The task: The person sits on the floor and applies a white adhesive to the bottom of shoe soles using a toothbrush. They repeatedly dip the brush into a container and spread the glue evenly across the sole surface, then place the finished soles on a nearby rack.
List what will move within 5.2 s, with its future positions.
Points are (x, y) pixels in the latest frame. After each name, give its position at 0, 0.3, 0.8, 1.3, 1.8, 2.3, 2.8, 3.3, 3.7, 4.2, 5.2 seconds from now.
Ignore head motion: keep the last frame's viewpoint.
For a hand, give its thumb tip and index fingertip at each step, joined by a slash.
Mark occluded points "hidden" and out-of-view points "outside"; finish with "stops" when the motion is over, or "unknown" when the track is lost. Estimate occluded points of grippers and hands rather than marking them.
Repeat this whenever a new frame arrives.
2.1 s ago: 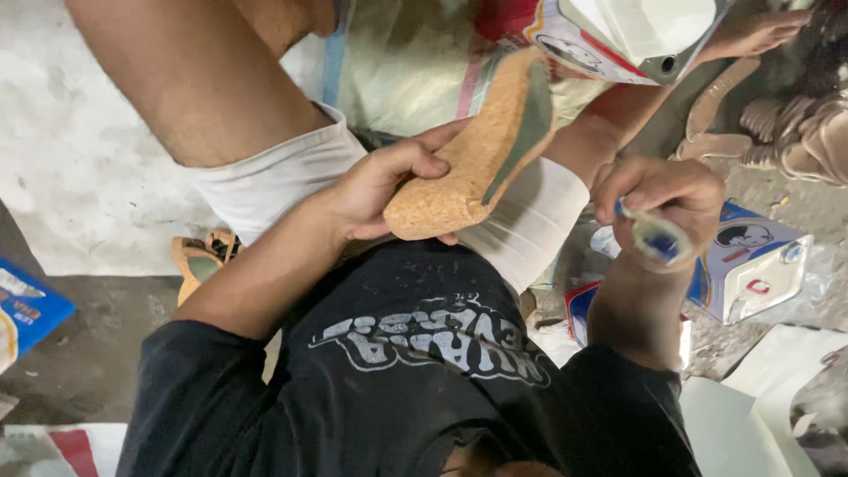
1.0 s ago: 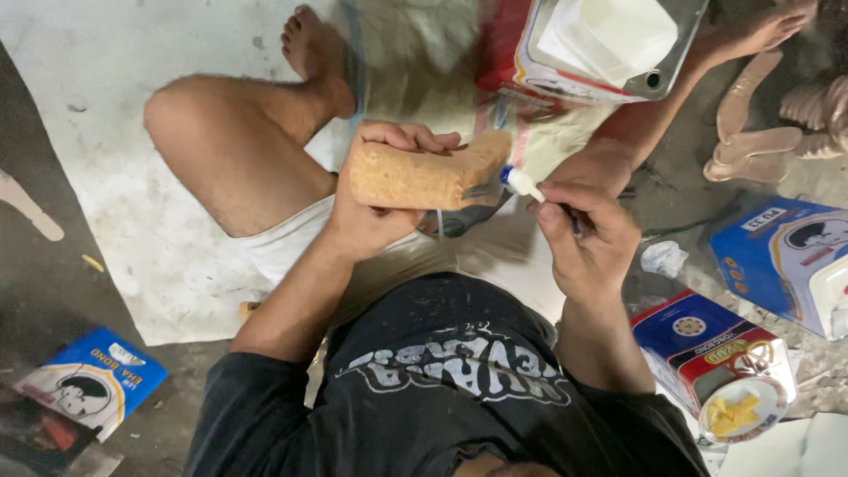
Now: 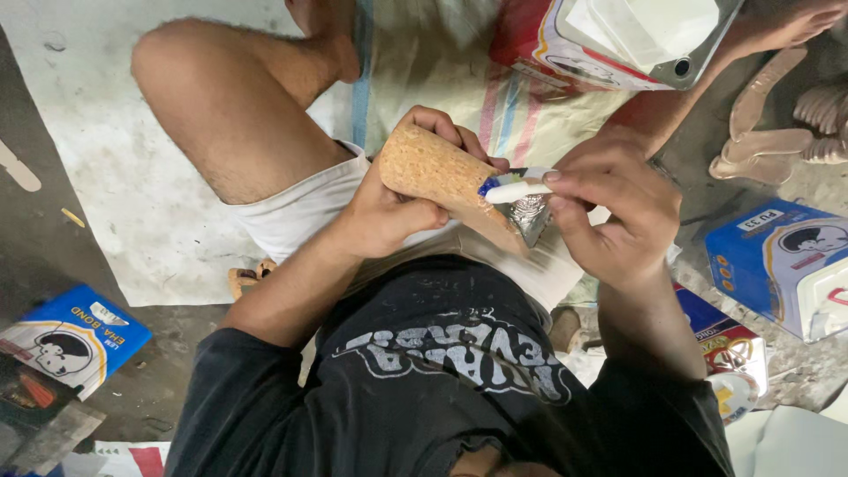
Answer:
cork wedge sole with green bottom: (457, 186) (466, 202) (467, 176) (427, 182) (453, 177) (468, 161) (454, 143) (458, 144) (466, 137) (478, 210) (476, 149)
white and blue toothbrush: (533, 189) (533, 194) (579, 229) (751, 42) (573, 165) (526, 174) (485, 225) (480, 201) (491, 225) (660, 163) (537, 176)
left hand: (445, 215)/(450, 146) (437, 214)/(460, 147) (415, 134)/(459, 135) (412, 129)/(458, 158) (423, 154)/(460, 150) (437, 150)/(476, 130) (420, 117)/(463, 96) (418, 105)/(476, 112) (430, 97)/(482, 111) (463, 148)/(519, 207) (472, 233)/(463, 153)
right hand: (556, 187)/(562, 179) (553, 185)/(556, 175) (594, 210)/(598, 191) (671, 28)/(668, 19) (583, 172)/(582, 158) (534, 183)/(539, 171) (506, 222)/(503, 215) (504, 196)/(499, 191) (522, 217)/(513, 212) (576, 206)/(593, 130) (551, 183)/(555, 172)

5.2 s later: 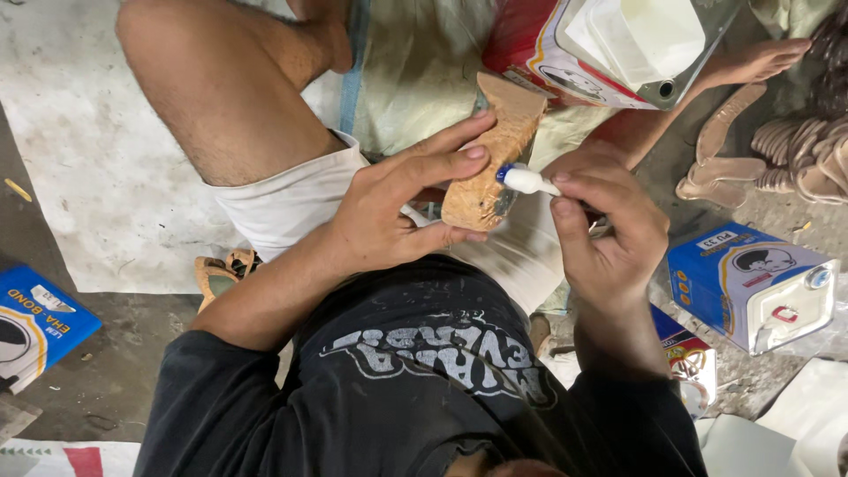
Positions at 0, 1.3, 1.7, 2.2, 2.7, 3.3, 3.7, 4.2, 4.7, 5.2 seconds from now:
cork wedge sole with green bottom: (494, 152) (492, 214) (503, 220) (512, 137) (511, 200) (512, 140) (741, 35) hidden hidden hidden
white and blue toothbrush: (546, 187) (538, 212) (540, 208) (696, 268) (553, 175) (737, 283) (723, 248) outside outside (676, 133)
left hand: (477, 237)/(481, 155) (472, 253)/(498, 149) (445, 234)/(481, 140) (390, 88)/(436, 6) (485, 158)/(527, 92) (398, 62)/(462, 14) (479, 16)/outside outside outside (518, 18)/outside
right hand: (558, 196)/(565, 186) (565, 208)/(566, 194) (572, 207)/(569, 198) (639, 278)/(665, 189) (580, 183)/(586, 167) (634, 299)/(641, 215) (653, 190)/(705, 148) outside outside (670, 166)/(683, 156)

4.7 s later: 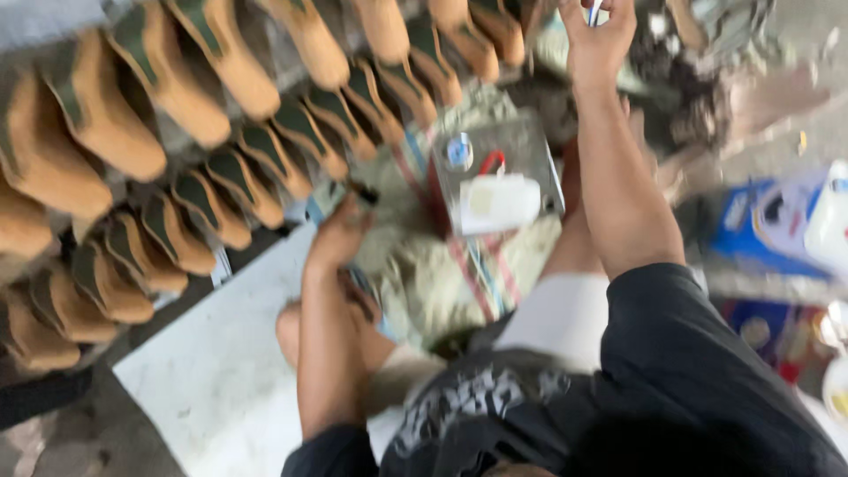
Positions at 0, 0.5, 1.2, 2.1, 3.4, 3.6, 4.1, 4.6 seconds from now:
white and blue toothbrush: (595, 12) (518, 203) (517, 288) (517, 288) (517, 288) (517, 288) (517, 288) hidden
bundle of black, white and brown straps: hidden hidden hidden (341, 0) (310, 70) (250, 124) (152, 227) (250, 348)
left hand: (370, 216)/(350, 189) (389, 229)/(372, 197) (428, 295)/(412, 274) outside/(193, 21) (273, 36)/(265, 13) (217, 118)/(211, 75) (229, 242)/(219, 195) (292, 374)/(220, 351)
right hand: (565, 3)/(592, 1) (547, 212)/(547, 203) (585, 190)/(585, 177) outside outside (187, 78)/(219, 34) (155, 241)/(117, 131) (260, 340)/(240, 307)

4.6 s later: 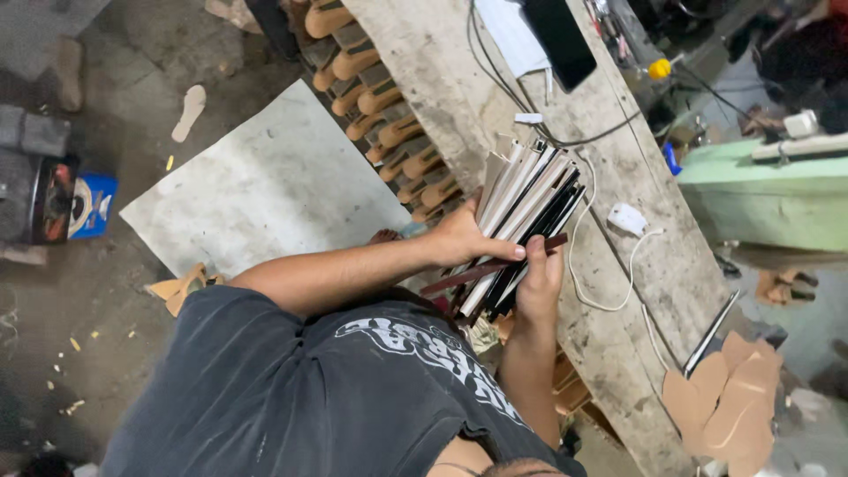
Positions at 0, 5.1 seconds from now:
bundle of black, white and brown straps: (519, 225) outside
white charger with cable: (627, 220) (694, 156)
left hand: (514, 256)/(506, 199) outside
right hand: (539, 240)/(538, 218) (713, 244)/(712, 243)

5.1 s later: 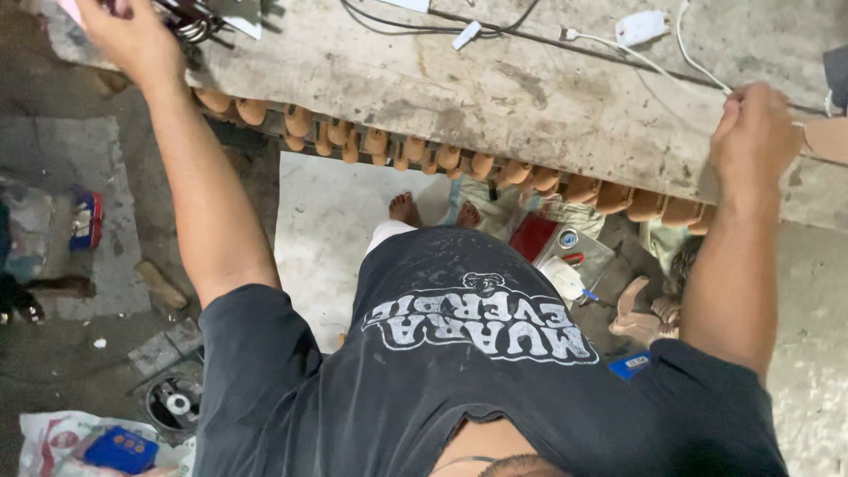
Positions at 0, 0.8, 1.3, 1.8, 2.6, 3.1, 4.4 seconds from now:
bundle of black, white and brown straps: (179, 24) outside outside outside hidden hidden hidden
white charger with cable: (643, 28) (748, 69) (734, 88) outside outside hidden hidden
left hand: outside (412, 183)/(410, 169) (421, 190)/(419, 175) (482, 230)/(484, 220) (499, 234)/(491, 226) (518, 266)/(508, 257) (420, 252)/(414, 248)
right hand: (733, 113)/(731, 112) (776, 83)/(798, 65) (794, 102)/(820, 81) (552, 274)/(558, 267) (557, 326)/(552, 326) (563, 330)/(560, 333) (747, 318)/(746, 321)

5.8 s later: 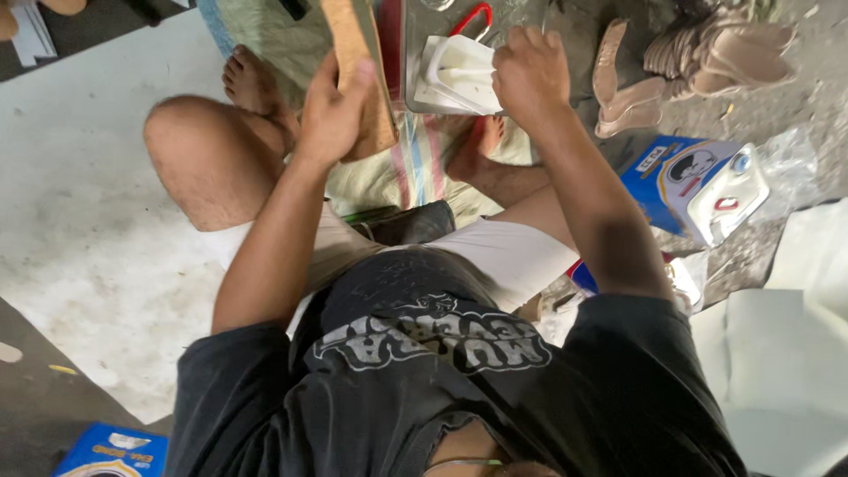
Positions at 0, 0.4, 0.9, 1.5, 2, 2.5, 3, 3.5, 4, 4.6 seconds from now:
white and blue toothbrush: (480, 72) (525, 111) (510, 144) (480, 169) (468, 164) (447, 202) (490, 56) (503, 137) (468, 168) (446, 208)
cork wedge sole with green bottom: (358, 73) (336, 85) (414, 149) (431, 171) (427, 168) (412, 156) (363, 140) (365, 145) (419, 153) (406, 165)
left hand: (365, 69)/(347, 44) (297, 74)/(360, 86) (379, 180)/(406, 144) (411, 198)/(428, 156) (406, 182)/(425, 160) (376, 159)/(414, 140) (345, 148)/(367, 133) (351, 157)/(339, 106) (402, 187)/(391, 116) (391, 174)/(392, 112)
right hand: (498, 79)/(504, 72) (537, 127)/(530, 110) (518, 160)/(520, 139) (491, 169)/(494, 157) (482, 162)/(486, 157) (465, 202)/(465, 195) (500, 66)/(498, 57) (517, 140)/(516, 132) (479, 179)/(481, 166) (461, 203)/(462, 192)

